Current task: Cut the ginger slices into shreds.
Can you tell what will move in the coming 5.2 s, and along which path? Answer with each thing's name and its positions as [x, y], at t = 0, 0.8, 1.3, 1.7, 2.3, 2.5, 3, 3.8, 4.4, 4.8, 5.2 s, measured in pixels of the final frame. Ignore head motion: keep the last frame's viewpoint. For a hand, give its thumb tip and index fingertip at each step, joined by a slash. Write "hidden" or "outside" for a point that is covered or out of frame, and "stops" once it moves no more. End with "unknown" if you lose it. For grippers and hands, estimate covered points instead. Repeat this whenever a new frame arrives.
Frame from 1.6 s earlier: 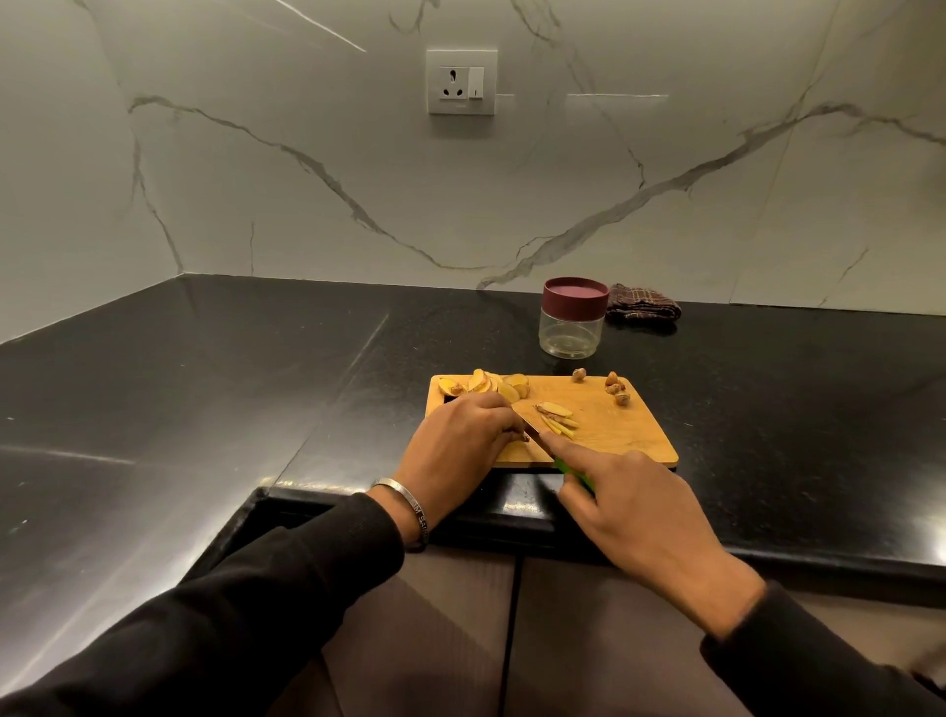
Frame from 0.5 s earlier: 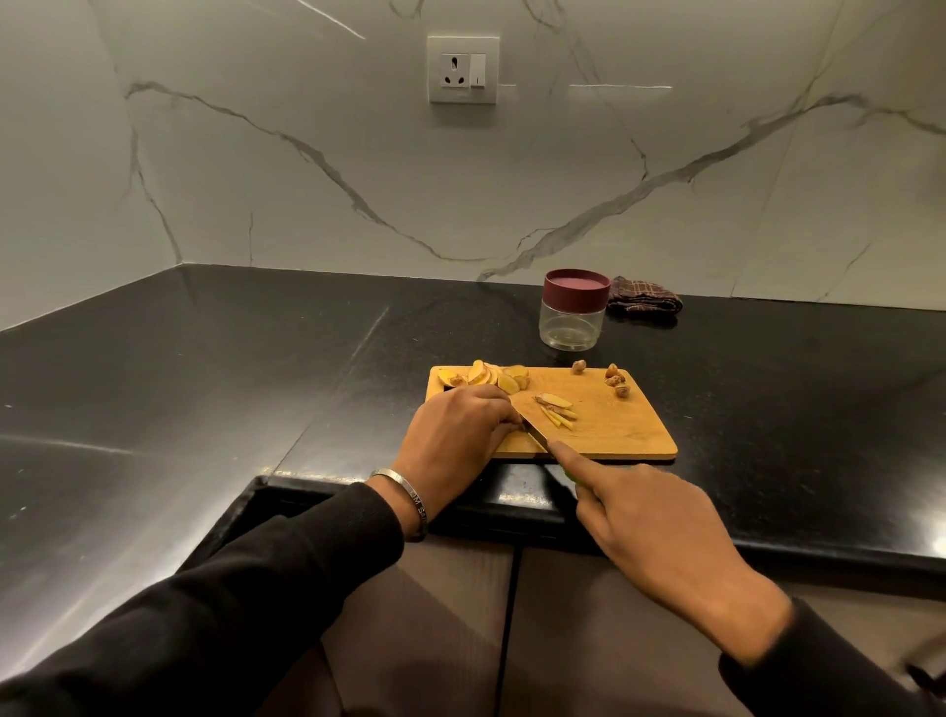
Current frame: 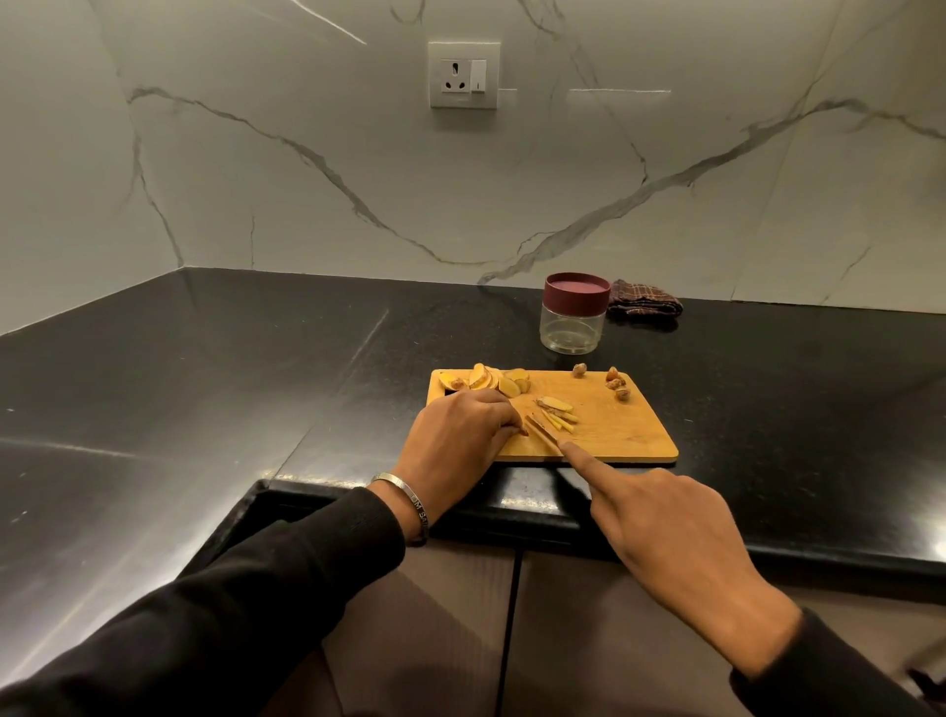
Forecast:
left hand: [521, 422]/[524, 418] [520, 422]/[522, 416] [521, 422]/[521, 419] [520, 419]/[522, 412] [521, 425]/[527, 413] [512, 416]/[523, 399] [474, 396]/[487, 389] [471, 386]/[454, 345] [474, 393]/[471, 361] [464, 374]/[465, 354] [466, 361]/[463, 356]
right hand: [587, 469]/[567, 403] [567, 457]/[542, 406] [560, 453]/[539, 398] [582, 476]/[560, 410] [594, 467]/[569, 412] [586, 465]/[564, 410] [570, 454]/[550, 396] [580, 449]/[559, 394] stops

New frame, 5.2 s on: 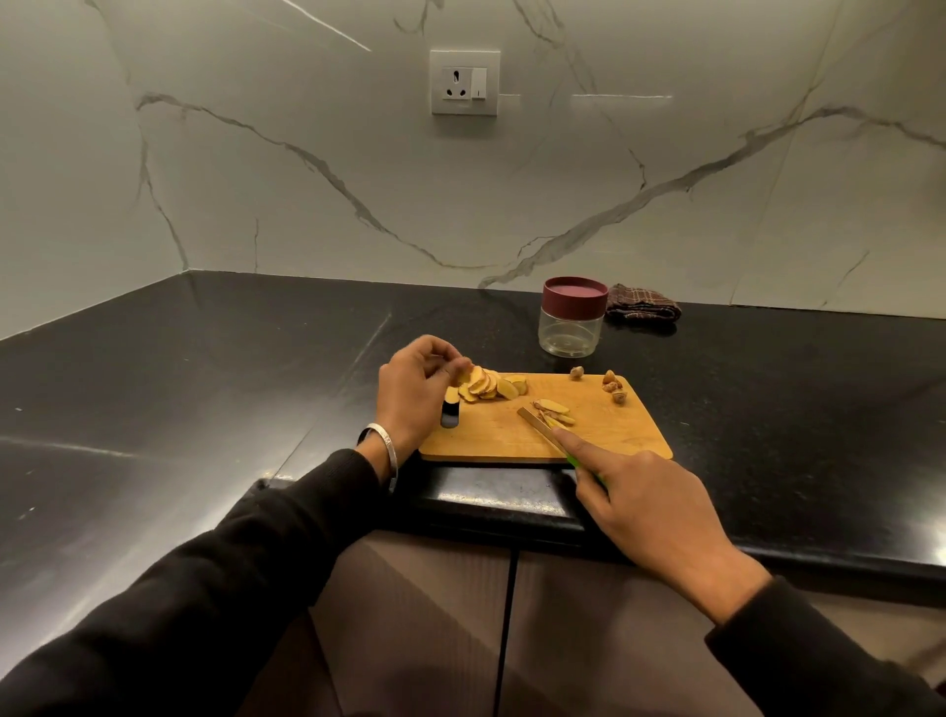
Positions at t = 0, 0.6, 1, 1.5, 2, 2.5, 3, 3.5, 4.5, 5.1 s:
green-handled knife: [560, 448] [562, 444] [550, 449] [536, 455] [528, 451] [529, 462] [556, 462] [559, 448] [526, 452] [552, 463]
ginger slice: [458, 371] [496, 432] [501, 436] [506, 436] [507, 435] [508, 434] [509, 433] hidden hidden [501, 433]
left hand: [464, 364]/[461, 359] [509, 415]/[503, 416] [504, 432]/[506, 424] [508, 434]/[510, 430] [509, 434]/[511, 431] [509, 433]/[509, 431] [508, 432]/[515, 423] [505, 432]/[505, 430] stops
right hand: [575, 452]/[553, 399] [577, 449]/[558, 396] [561, 458]/[547, 396] [542, 459]/[523, 402] [527, 449]/[512, 393] [532, 474]/[521, 411] [588, 483]/[541, 417] [572, 462]/[559, 392] [523, 455]/[510, 400] [590, 493]/[545, 421]

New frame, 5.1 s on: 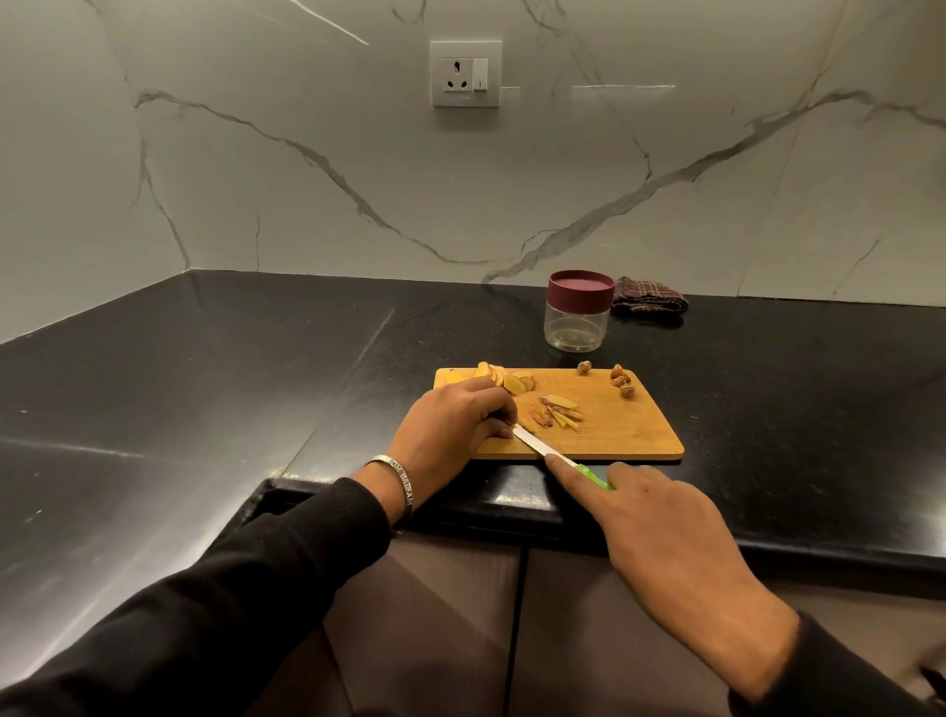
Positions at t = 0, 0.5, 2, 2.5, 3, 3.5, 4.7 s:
green-handled knife: [562, 460] [570, 455] [534, 453] [556, 466] [562, 469] [570, 460] [543, 444]
right hand: [601, 489]/[555, 417] [594, 472]/[568, 401] [536, 465]/[532, 429] [604, 506]/[561, 448] [597, 502]/[569, 444] [585, 483]/[582, 461] [545, 458]/[542, 453]

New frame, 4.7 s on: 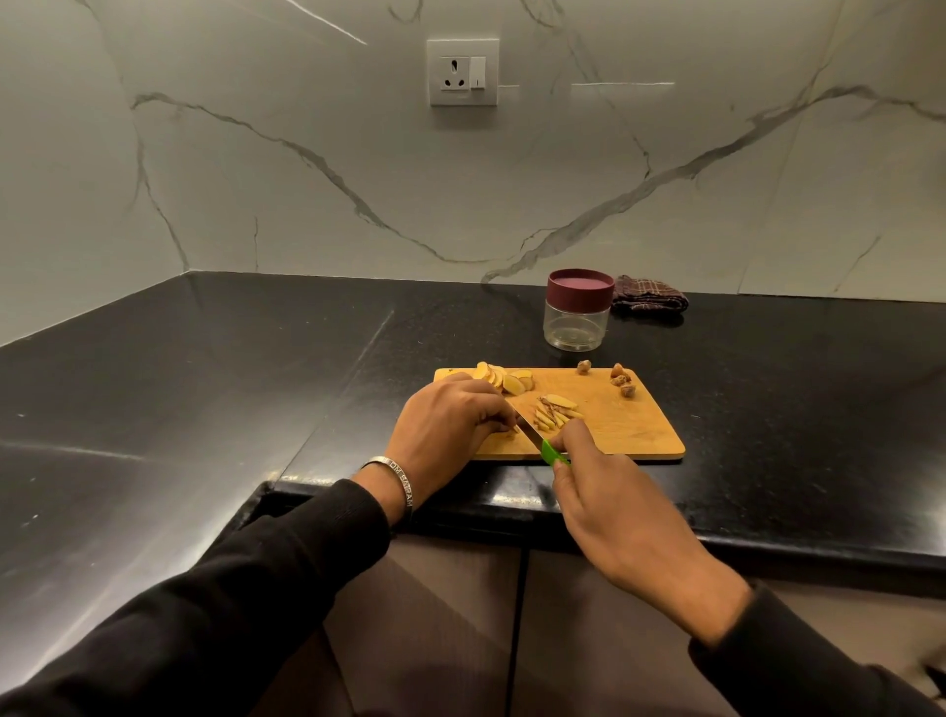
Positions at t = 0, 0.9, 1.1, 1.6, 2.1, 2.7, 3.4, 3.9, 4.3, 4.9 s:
green-handled knife: [542, 445] [542, 456] [554, 470] [563, 484] [562, 465] [560, 446] [559, 447] [560, 448] [565, 443] [546, 444]
ginger slice: hidden hidden hidden hidden hidden [455, 389] [455, 390] [504, 413] [513, 434] [515, 433]
left hand: [509, 423]/[514, 420] [508, 421]/[513, 419] [507, 422]/[513, 420] [509, 419]/[522, 415] [502, 408]/[524, 385] [440, 368]/[455, 356] [451, 382]/[468, 366] [506, 418]/[515, 397] [513, 433]/[515, 426] [511, 429]/[515, 422]
right hand: [545, 458]/[542, 453] [546, 477]/[544, 451] [571, 498]/[559, 461] [616, 519]/[577, 473] [581, 492]/[574, 446] [573, 461]/[572, 422] [571, 463]/[569, 426] [573, 463]/[570, 427] [576, 459]/[577, 437] [551, 459]/[537, 402]

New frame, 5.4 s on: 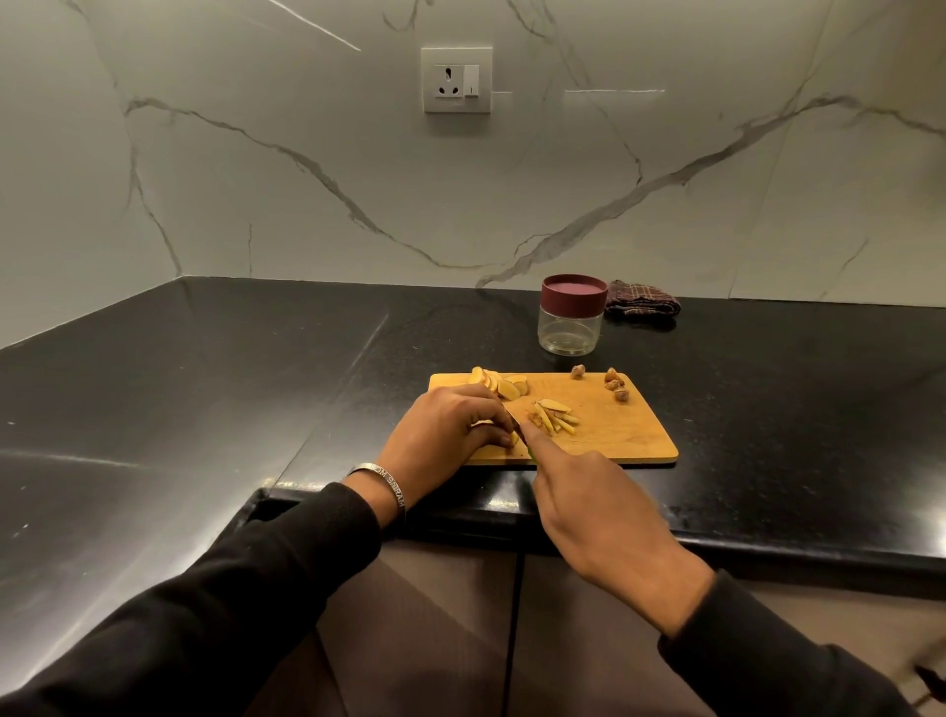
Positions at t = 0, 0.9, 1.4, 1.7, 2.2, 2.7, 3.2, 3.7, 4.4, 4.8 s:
green-handled knife: [529, 446] [534, 467] [555, 475] [561, 473] [562, 458] [533, 451] [524, 447] [522, 447] [546, 476] [549, 479]
right hand: [528, 455]/[517, 397] [545, 489]/[528, 416] [600, 503]/[553, 424] [590, 497]/[560, 420] [575, 474]/[551, 421] [533, 457]/[520, 400] [524, 445]/[509, 396] [517, 452]/[508, 398] [581, 500]/[549, 424] [587, 511]/[554, 435]

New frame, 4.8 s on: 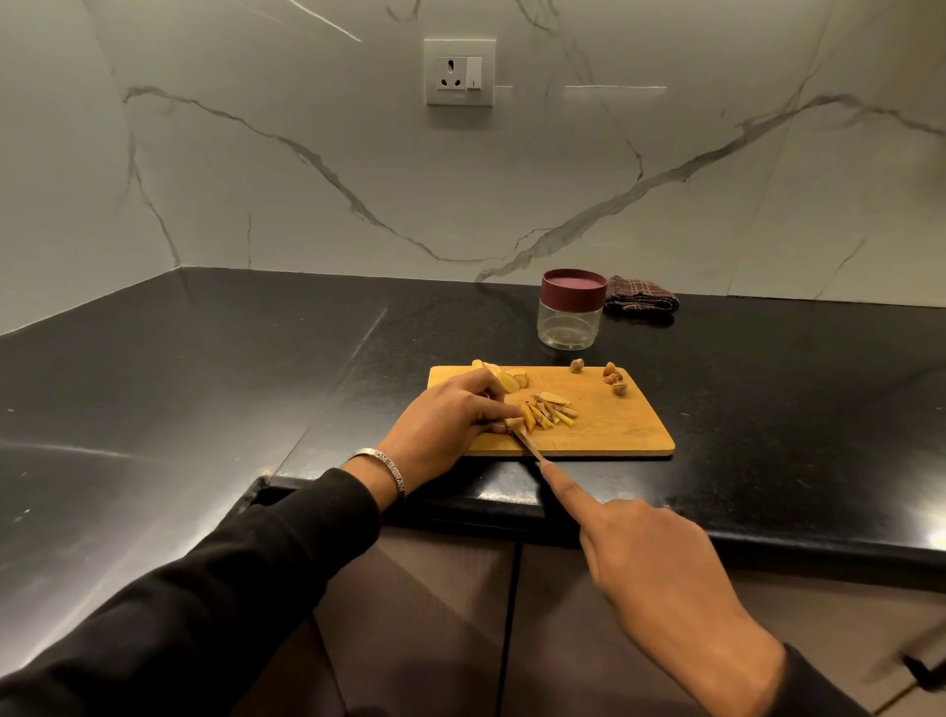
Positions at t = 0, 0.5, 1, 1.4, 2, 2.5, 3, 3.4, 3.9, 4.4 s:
green-handled knife: [548, 469] [536, 446] [524, 440] [531, 459] [553, 466] [537, 447] [524, 438] [531, 452] [554, 477] [562, 458]
left hand: [499, 423]/[521, 409] [503, 422]/[503, 419] [501, 420]/[503, 417] [502, 420]/[502, 417] [503, 422]/[518, 417] [500, 419]/[502, 416] stops
right hand: [585, 501]/[554, 425] [544, 473]/[533, 408] [523, 450]/[511, 395] [537, 481]/[522, 415] [601, 500]/[559, 424] [549, 472]/[531, 411] [529, 445]/[513, 394] [539, 470]/[522, 408] [607, 515]/[556, 439] [584, 484]/[567, 412]

